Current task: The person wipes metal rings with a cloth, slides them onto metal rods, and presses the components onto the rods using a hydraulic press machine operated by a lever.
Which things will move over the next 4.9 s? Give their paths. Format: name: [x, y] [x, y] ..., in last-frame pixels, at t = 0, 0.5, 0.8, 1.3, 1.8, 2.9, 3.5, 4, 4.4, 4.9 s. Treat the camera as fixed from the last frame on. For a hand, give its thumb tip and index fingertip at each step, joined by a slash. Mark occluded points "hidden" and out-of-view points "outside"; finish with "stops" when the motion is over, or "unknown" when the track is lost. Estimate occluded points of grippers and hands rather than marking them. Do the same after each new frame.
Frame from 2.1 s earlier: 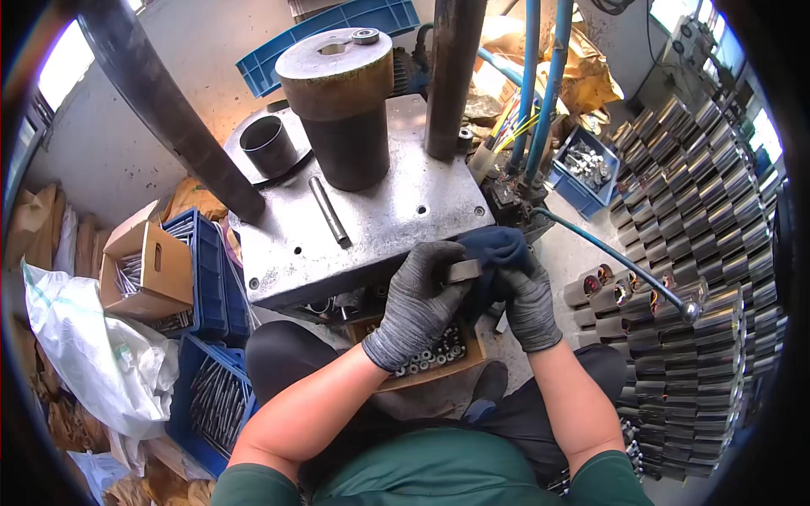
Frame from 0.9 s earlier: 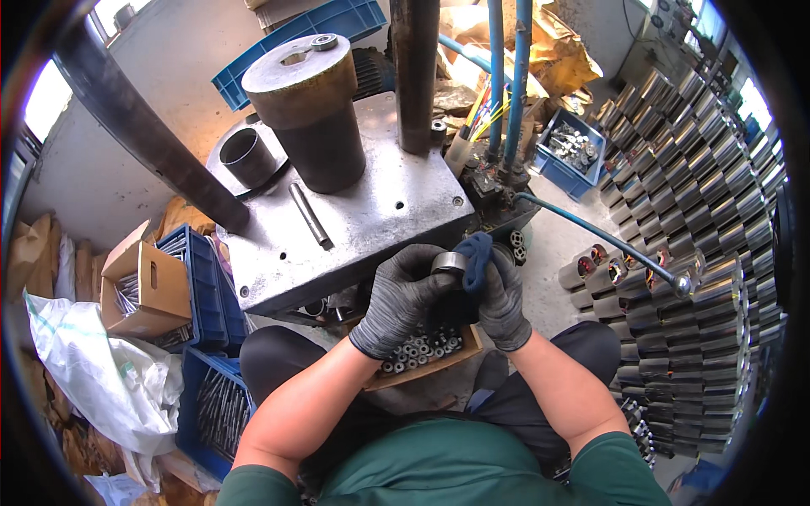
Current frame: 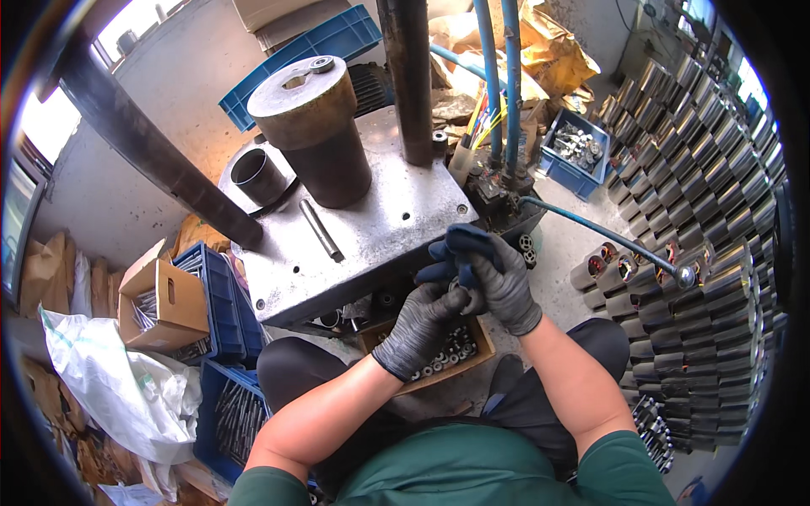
thick metal ring: [461, 296] [447, 278] [439, 266] [446, 263] hidden [385, 244] [368, 235] [367, 234] [348, 215] [287, 106]
dark blue cloth: [461, 254] [462, 272] [473, 265] [466, 276] [438, 266] hidden hidden hidden hidden hidden
left hand: [462, 293]/[471, 281] [464, 293]/[450, 270] [449, 281]/[429, 260] [457, 279]/[443, 255] [440, 282]/[447, 269] [395, 258]/[382, 237] [375, 243]/[365, 214] [377, 243]/[362, 212] [362, 222]/[339, 204] [289, 105]/[288, 93]
right hand: [471, 254]/[457, 238] [473, 264]/[466, 241] [492, 234]/[468, 230] [468, 255]/[462, 247] [439, 285]/[448, 251] [494, 237]/[502, 221] [473, 259]/[478, 244] [471, 265]/[475, 250] [463, 274]/[468, 258] [446, 287]/[447, 269]

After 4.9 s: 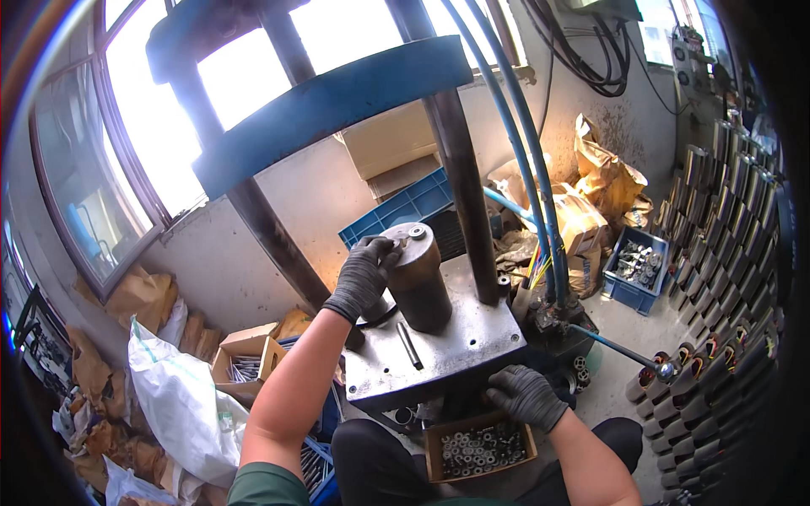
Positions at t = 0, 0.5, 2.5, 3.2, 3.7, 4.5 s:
left hand: [394, 256]/[393, 246] [397, 240]/[395, 232] [363, 406]/[366, 406] [530, 379]/[534, 371] [516, 416]/[519, 415] [500, 433]/[503, 430]
right hand: [492, 393]/[495, 380] [488, 400]/[490, 387] [506, 446]/[502, 444] [473, 387]/[476, 367] [569, 389]/[583, 388] [564, 402]/[568, 400]

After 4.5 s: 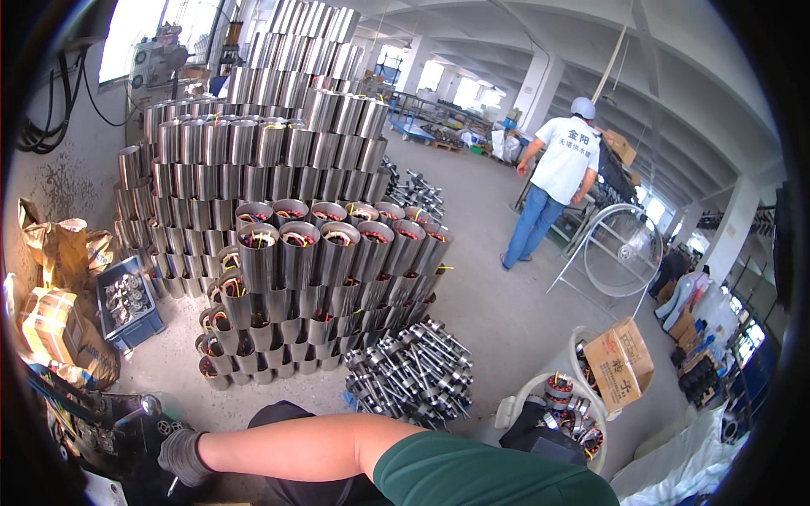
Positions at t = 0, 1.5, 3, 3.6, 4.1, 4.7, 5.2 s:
right hand: [191, 472]/[190, 467] [176, 488]/[174, 479] outside outside outside outside outside

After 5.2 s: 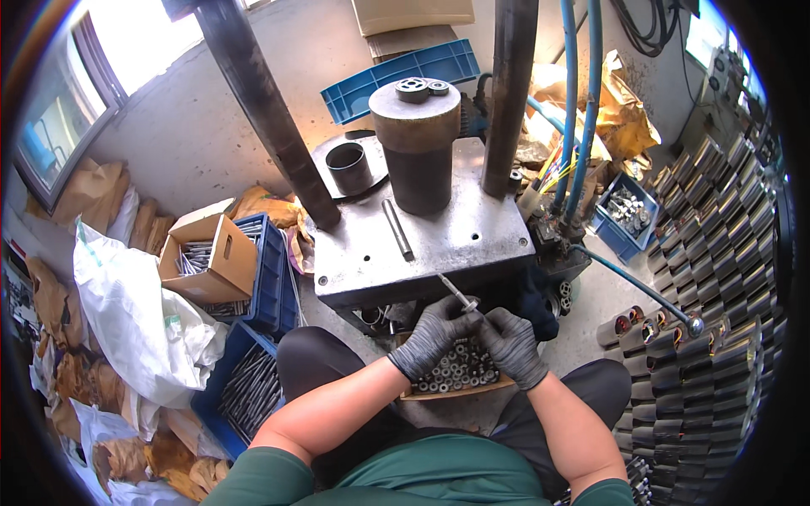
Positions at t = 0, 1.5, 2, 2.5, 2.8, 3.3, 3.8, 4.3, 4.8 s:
thin metal rod: [463, 300] [451, 299] [454, 304] [425, 169] [393, 71] [401, 77] [403, 75] [389, 78] [407, 72]
small metal washer ring: [470, 306] hidden [445, 281] [414, 146] [376, 58] [393, 53] [400, 55] [385, 56] [406, 54]
long steel sleeve tube: [397, 229] [406, 250] [428, 250] [380, 84] [318, 28] [370, 9] [394, 11] [371, 14] [400, 8]
blue press lever with ball knob: [638, 282] [638, 282] [615, 270] [628, 278] stops
left hand: [480, 315]/[478, 308] [454, 285]/[457, 279] [457, 304]/[450, 279] [432, 163]/[418, 123] [383, 61]/[366, 42] [397, 66]/[387, 44] [412, 72]/[401, 55] [403, 70]/[400, 70] [414, 69]/[412, 68]
right hand: [477, 327]/[483, 328] [425, 262]/[418, 255] [619, 301]/[624, 285] [640, 304]/[653, 269] [635, 301]/[652, 266] [631, 287]/[645, 262] [635, 294]/[648, 274] stops

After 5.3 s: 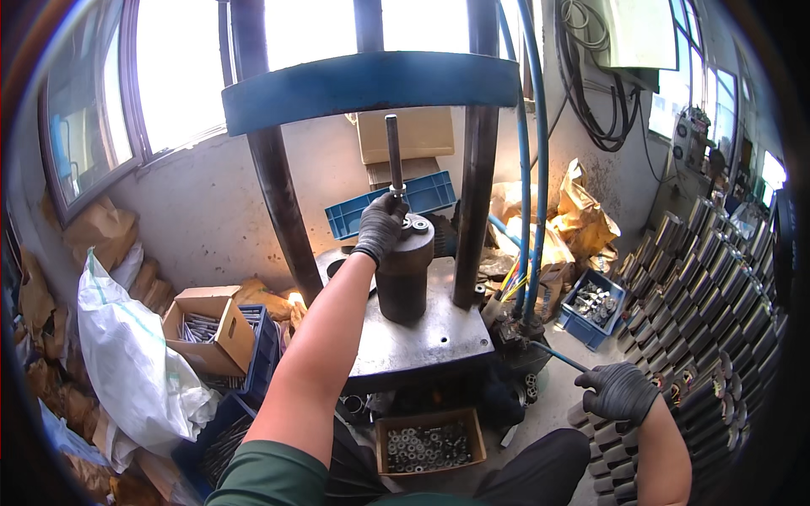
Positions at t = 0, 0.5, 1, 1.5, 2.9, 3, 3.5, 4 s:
long steel sleeve tube: [394, 151] [405, 147] [405, 150] [404, 154] [398, 155] [408, 154] [399, 160] [402, 165]
blue press lever with ball knob: [568, 361] [570, 382] [573, 376] [574, 372] [566, 367] [575, 386] [568, 372] [572, 377]
left hand: [407, 204]/[403, 196] [412, 203]/[407, 199] [413, 204]/[408, 200] [412, 205]/[407, 203] [399, 190]/[405, 188] [401, 189]/[408, 187] [400, 193]/[406, 192] [398, 197]/[407, 193]
right hand: [588, 396]/[585, 386] [578, 442]/[588, 436] [588, 430]/[589, 424] [591, 424]/[588, 416] [593, 409]/[591, 399] [584, 443]/[585, 437] [591, 424]/[586, 415] [589, 431]/[585, 424]

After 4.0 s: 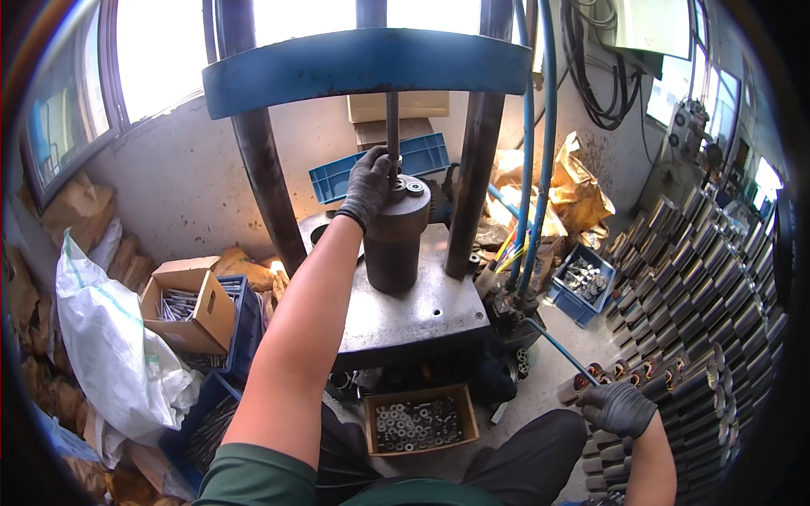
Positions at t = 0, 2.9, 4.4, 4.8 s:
blue press lever with ball knob: [567, 354] hidden hidden [610, 357]
left hand: [387, 157]/[396, 153] [384, 425]/[394, 422] [424, 390]/[433, 390] [441, 372]/[453, 365]
right hand: [587, 412]/[582, 405] [585, 266]/[591, 261] [547, 336]/[560, 313] [439, 389]/[444, 375]

